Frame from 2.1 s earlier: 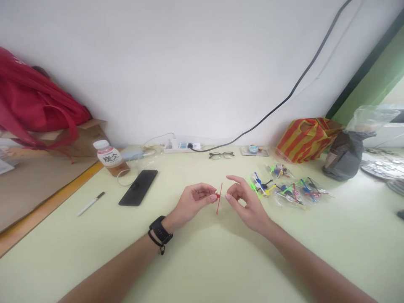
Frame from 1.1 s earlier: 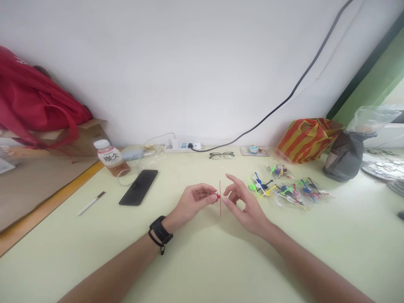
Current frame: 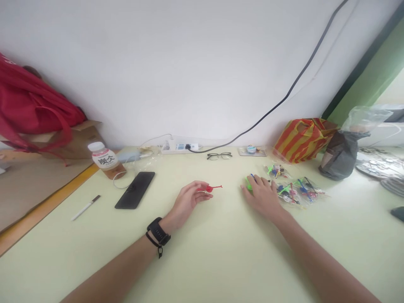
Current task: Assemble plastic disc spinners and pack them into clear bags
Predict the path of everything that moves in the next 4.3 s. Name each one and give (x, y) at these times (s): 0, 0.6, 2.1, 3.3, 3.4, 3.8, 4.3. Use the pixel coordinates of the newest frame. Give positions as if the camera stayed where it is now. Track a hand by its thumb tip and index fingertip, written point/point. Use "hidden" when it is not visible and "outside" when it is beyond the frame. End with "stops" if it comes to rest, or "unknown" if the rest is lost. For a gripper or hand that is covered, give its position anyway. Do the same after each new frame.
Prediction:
red disc spinner: (210, 189) (199, 185) (204, 210) (204, 209) (204, 211) (205, 209) hidden
green disc spinner: (249, 185) (217, 204) hidden (207, 207) (209, 209) (210, 210) (213, 214)
blue disc spinner: (237, 185) (214, 189) (208, 204) (216, 203) (220, 204) (218, 205) (224, 214)
yellow disc spinner: hidden hidden (225, 209) (231, 201) (231, 202) (237, 196) (238, 184)
black disc spinner: hidden hidden (222, 213) (224, 202) stops
white disc spinner: (243, 196) (225, 202) (210, 206) (219, 203) (218, 204) (215, 208) (222, 214)
left hand: (203, 185)/(208, 187) (204, 188)/(203, 186) (219, 211)/(220, 201) (216, 210)/(222, 203) (218, 213)/(224, 202) (218, 219)/(222, 203) (221, 222)/(228, 213)
right hand: (245, 187)/(248, 179) (224, 209)/(217, 193) (223, 220)/(217, 200) (227, 206)/(221, 202) (227, 208)/(222, 201) (238, 200)/(237, 199) (244, 189)/(237, 187)

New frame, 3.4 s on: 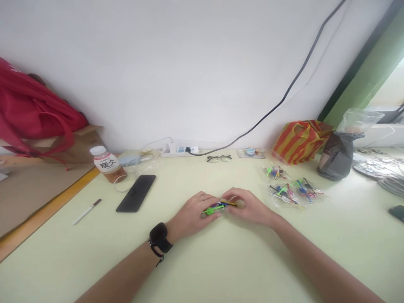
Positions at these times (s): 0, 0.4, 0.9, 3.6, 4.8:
blue disc spinner: (221, 205) (219, 207) (225, 216) (223, 211) (223, 211)
yellow disc spinner: (231, 203) (238, 197) (238, 185) (233, 207) (233, 207)
white disc spinner: (218, 206) (215, 210) (222, 216) (207, 203) (207, 203)
clear plastic bag: hidden hidden hidden (277, 163) (260, 148)
left hand: (218, 214)/(224, 203) (219, 220)/(222, 204) (222, 223)/(229, 214) unknown
right hand: (228, 209)/(223, 202) (239, 202)/(238, 200) (244, 190)/(237, 188) (262, 165)/(266, 165) (264, 142)/(265, 138)

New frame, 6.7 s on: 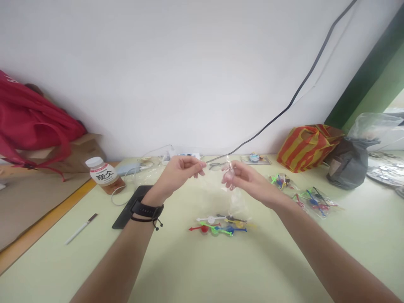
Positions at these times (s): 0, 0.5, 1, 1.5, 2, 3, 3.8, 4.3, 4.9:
clear plastic bag: (222, 189) (220, 185) (221, 177) (230, 173) (228, 188) (239, 182) (224, 188) (208, 183) (212, 184)
left hand: (206, 165)/(203, 171) (203, 176)/(205, 172) (204, 171)/(206, 169) (214, 174)/(223, 162) (204, 165)/(241, 184) (196, 150)/(210, 153) (222, 202)/(233, 174) (212, 195)/(208, 177) (214, 193)/(214, 176)
right hand: (226, 180)/(226, 175) (236, 185)/(228, 171) (236, 168)/(243, 162) (247, 155)/(233, 162) (251, 179)/(220, 183) (256, 150)/(222, 176) (235, 161)/(224, 187) (241, 227)/(244, 224) (246, 202)/(245, 208)

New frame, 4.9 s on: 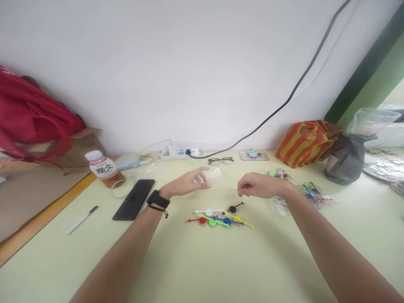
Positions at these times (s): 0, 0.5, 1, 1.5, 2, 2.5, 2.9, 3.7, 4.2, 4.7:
yellow disc spinner: (238, 219) (238, 219) (238, 219) (238, 219) (238, 219) (238, 219) (238, 219) (243, 208) (242, 201) (234, 175)
black disc spinner: (232, 209) (232, 209) (235, 196) (228, 176) (215, 182) (216, 182) (193, 193) (192, 192) (194, 191) (197, 195)
left hand: (212, 185)/(212, 170) (207, 181)/(211, 178) (204, 177)/(211, 178) (211, 182)/(218, 186) (219, 188)/(230, 184) (217, 194)/(227, 173) (209, 185)/(217, 173) (208, 183)/(215, 174) (206, 181)/(215, 174) (211, 189)/(222, 178)
right hand: (243, 195)/(242, 200) (244, 206)/(240, 204) (244, 190)/(244, 192) (238, 170)/(238, 173) (226, 174)/(225, 177) (228, 173)/(231, 176) (233, 199)/(237, 201) (247, 204)/(245, 200) (255, 202)/(253, 202) (242, 170)/(242, 174)

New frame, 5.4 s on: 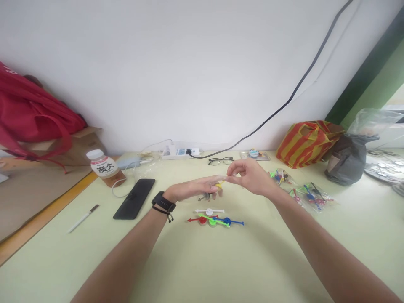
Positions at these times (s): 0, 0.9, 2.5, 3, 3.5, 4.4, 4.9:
yellow disc spinner: (219, 185) (195, 161) (221, 185) (222, 186) (221, 185) (217, 179) (219, 181)
black disc spinner: (207, 196) (193, 162) (212, 187) (214, 190) (212, 188) (208, 182) (209, 183)
white disc spinner: (210, 212) (210, 212) (235, 158) (229, 176) (230, 172) (223, 173) (226, 179)
clear plastic bag: (215, 187) (198, 154) (219, 181) (220, 182) (219, 181) (216, 175) (217, 177)
left hand: (220, 189)/(233, 178) (205, 163)/(203, 165) (225, 195)/(223, 185) (225, 197)/(226, 188) (223, 192)/(222, 187) (219, 185)/(218, 175) (220, 186)/(221, 177)
right hand: (222, 177)/(229, 179) (231, 187)/(228, 188) (246, 153)/(246, 153) (240, 169)/(235, 167) (238, 171)/(235, 171) (239, 173)/(238, 177) (236, 177)/(231, 179)

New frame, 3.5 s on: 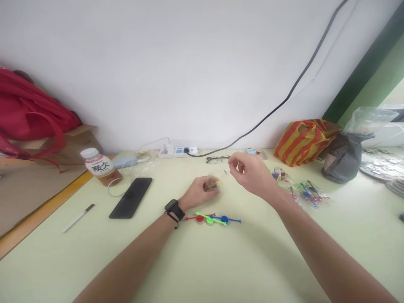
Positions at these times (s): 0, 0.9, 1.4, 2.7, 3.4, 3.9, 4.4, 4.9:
yellow disc spinner: (218, 183) (214, 178) (216, 180) (217, 181) (213, 174) stops
black disc spinner: (209, 187) (205, 181) (206, 182) (207, 184) (205, 178) (207, 178) stops
white disc spinner: (227, 171) (219, 172) (223, 177) (214, 181) (206, 176) stops
clear plastic bag: (216, 179) (213, 174) (214, 176) (215, 175) (210, 167) (213, 168) stops
left hand: (220, 190)/(219, 186) (216, 184)/(215, 174) (217, 185)/(218, 176) (220, 187)/(219, 177) (215, 183)/(213, 176) (210, 173)/(211, 174) (213, 176)/(213, 176) (215, 182)/(212, 177)
right hand: (234, 169)/(232, 169) (236, 171)/(234, 176) (232, 175)/(228, 178) (227, 172)/(223, 169) (233, 159)/(239, 152) (219, 179)/(221, 183) stops

